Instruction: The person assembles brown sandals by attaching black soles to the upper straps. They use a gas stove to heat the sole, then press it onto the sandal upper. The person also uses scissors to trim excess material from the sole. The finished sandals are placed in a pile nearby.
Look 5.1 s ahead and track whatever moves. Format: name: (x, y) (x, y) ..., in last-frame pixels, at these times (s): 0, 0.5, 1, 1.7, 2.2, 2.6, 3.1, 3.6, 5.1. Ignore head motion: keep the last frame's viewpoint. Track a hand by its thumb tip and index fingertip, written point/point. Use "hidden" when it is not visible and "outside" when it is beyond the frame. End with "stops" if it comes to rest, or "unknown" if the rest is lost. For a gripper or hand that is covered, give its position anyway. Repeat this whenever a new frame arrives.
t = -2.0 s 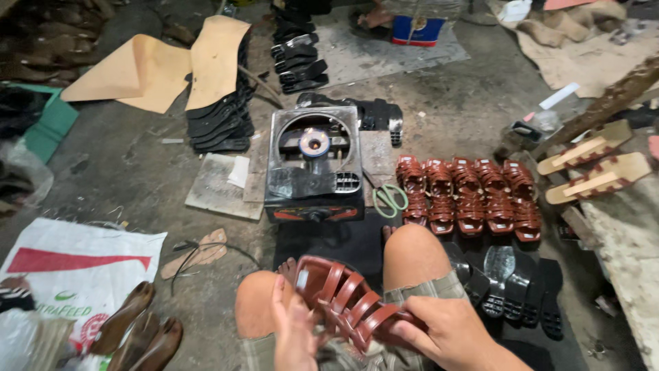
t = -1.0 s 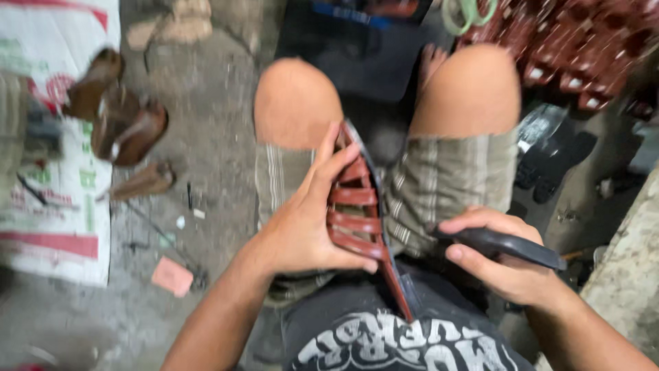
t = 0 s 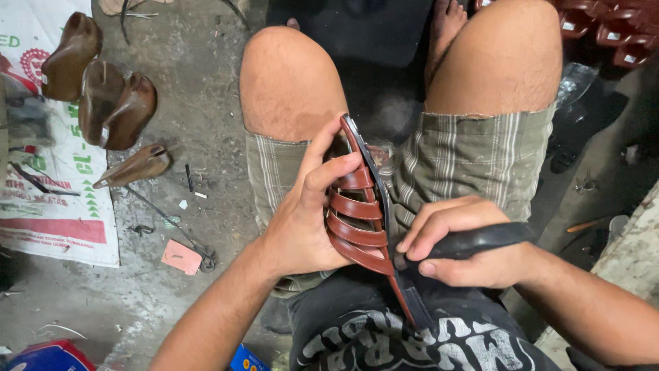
brown strappy sandal: (371, 218) (371, 214) (369, 211) (365, 220) (366, 230) (365, 237) (374, 232) (393, 222) (408, 242)
black-handled hammer: (465, 243) (462, 230) (466, 217) (462, 218) (465, 203) (463, 195) (493, 192) (545, 237) (574, 278)
left hand: (379, 259)/(351, 158) (377, 242)/(357, 155) (371, 238)/(318, 106) (370, 234)/(341, 110) (363, 219)/(341, 121) (362, 211)/(349, 124) (364, 206)/(349, 115) (406, 238)/(400, 151) (434, 293)/(456, 187)
right hand: (424, 269)/(420, 260) (419, 252)/(415, 241) (420, 238)/(418, 224) (409, 233)/(409, 221) (414, 222)/(412, 206) (413, 218)/(409, 203) (433, 212)/(427, 194) (468, 247)/(464, 237) (498, 294)/(494, 287)

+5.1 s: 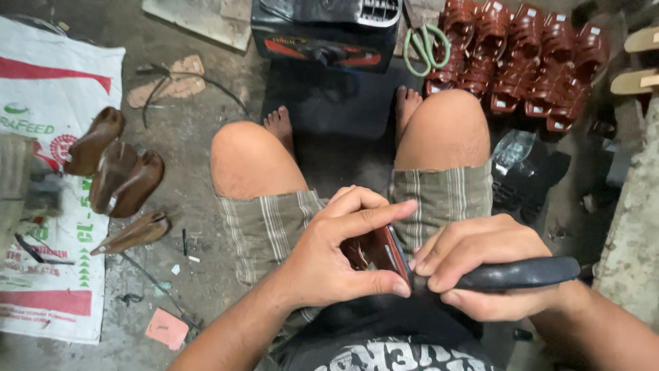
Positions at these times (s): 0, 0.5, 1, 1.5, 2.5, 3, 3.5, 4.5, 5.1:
brown strappy sandal: (379, 253) (383, 277) (381, 267) (390, 260) (367, 240) (368, 242) (374, 242) (386, 252) (386, 265)
black-handled hammer: (499, 275) (480, 302) (477, 299) (466, 289) (456, 287) (459, 287) (462, 284) (479, 283) (472, 280)
left hand: (403, 296)/(409, 209) (405, 311)/(418, 266) (402, 315)/(418, 279) (420, 289)/(412, 231) (388, 302)/(370, 210) (389, 311)/(377, 223) (391, 307)/(387, 225) (396, 312)/(403, 254) (383, 292)/(368, 204)
right hand: (451, 295)/(446, 287) (443, 322)/(439, 309) (442, 319)/(436, 308) (424, 309)/(422, 263) (419, 306)/(418, 294) (421, 310)/(422, 296) (421, 300)/(422, 289) (436, 302)/(429, 293) (440, 306)/(436, 294)

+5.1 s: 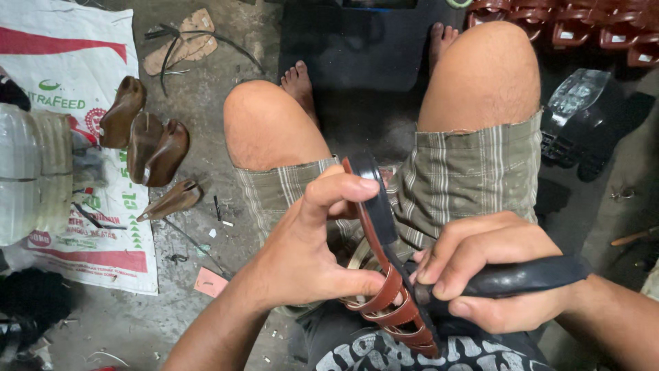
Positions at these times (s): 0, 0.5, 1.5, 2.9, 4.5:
brown strappy sandal: (389, 263) (396, 267) (415, 278) (616, 92) (536, 81)
black-handled hammer: (502, 278) (496, 261) (511, 254) (435, 213) (435, 213)
left hand: (389, 288)/(363, 191) (383, 273)/(372, 177) (403, 290)/(406, 214) (399, 147)/(409, 123) (172, 102)/(149, 86)
right hand: (458, 307)/(454, 294) (447, 284)/(440, 271) (460, 297)/(451, 287) (459, 149)/(478, 135) (487, 114)/(484, 130)

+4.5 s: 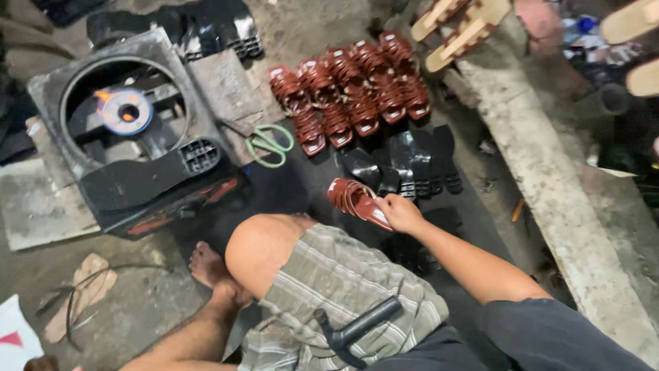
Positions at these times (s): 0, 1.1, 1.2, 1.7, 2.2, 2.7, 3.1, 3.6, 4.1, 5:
brown strappy sandal: (360, 203) (337, 187) (334, 174) (347, 110) (340, 101) (339, 108) stops
green-handled scissors: (259, 140) (259, 140) (259, 140) (259, 140) (259, 140) (259, 140) (259, 140) (268, 132) (237, 156) (360, 265)
black rubber sole: (152, 177) (152, 177) (152, 177) (152, 177) (152, 177) (152, 177) (152, 177) (117, 169) (124, 150) (262, 322)
left hand: (97, 349)/(70, 347) (113, 348)/(97, 351) (111, 357)/(96, 359) (125, 339)/(110, 341) (123, 343)/(109, 346) (201, 209)/(179, 192) (228, 158)/(198, 112) (110, 169)/(81, 136) (129, 159)/(93, 132) outside/(143, 366)
right hand: (375, 197)/(383, 206) (330, 180)/(335, 179) (350, 159)/(353, 164) (375, 137)/(369, 136) (353, 118)/(355, 115) (379, 205)/(381, 204) (357, 191)/(357, 185) (287, 147)/(289, 124) (260, 165)/(255, 148) (344, 307)/(342, 281)

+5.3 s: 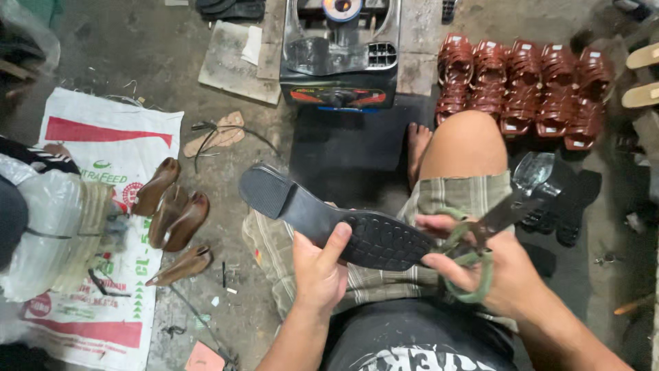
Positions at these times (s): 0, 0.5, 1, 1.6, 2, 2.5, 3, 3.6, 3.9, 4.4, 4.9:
green-handled scissors: (479, 237) (459, 288) (429, 280) (428, 288) (454, 276) (444, 273) (420, 272) (448, 284) (456, 279) (445, 287) (491, 262)
black rubber sole: (335, 225) (336, 242) (343, 280) (342, 274) (349, 258) (348, 250) (368, 273) (361, 286) (367, 285) (371, 297) (372, 269)
left hand: (346, 229)/(329, 207) (362, 253)/(362, 245) (381, 289)/(369, 273) (388, 296)/(373, 276) (391, 284)/(375, 266) (341, 258)/(333, 231) (379, 295)/(370, 263) (380, 314)/(374, 275) (386, 312)/(388, 273) (393, 326)/(399, 284) (368, 286)/(373, 255)
right hand: (435, 266)/(434, 230) (444, 327)/(448, 274) (425, 337)/(425, 274) (432, 345)/(424, 289) (438, 329)/(422, 285) (437, 307)/(437, 254) (409, 315)/(412, 241) (465, 321)/(447, 258) (465, 316)/(461, 246) (467, 326)/(456, 265) (507, 292)/(490, 231)

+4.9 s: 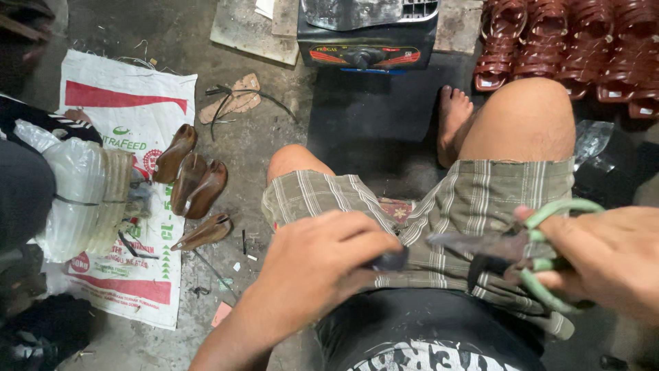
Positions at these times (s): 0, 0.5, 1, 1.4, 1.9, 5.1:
green-handled scissors: (523, 249) (483, 276) (470, 260) (490, 242) (478, 258) (436, 93)
black rubber sole: (387, 260) (316, 176) (332, 201) (372, 202) (393, 243) hidden
left hand: (382, 276)/(388, 244) (356, 239)/(364, 206) (420, 257)/(401, 205) (352, 193)/(346, 169) (395, 246)/(393, 225) outside
right hand: (534, 276)/(518, 209) (467, 290)/(459, 234) (442, 282)/(450, 228) (470, 261)/(463, 217) (466, 287)/(471, 225) unknown

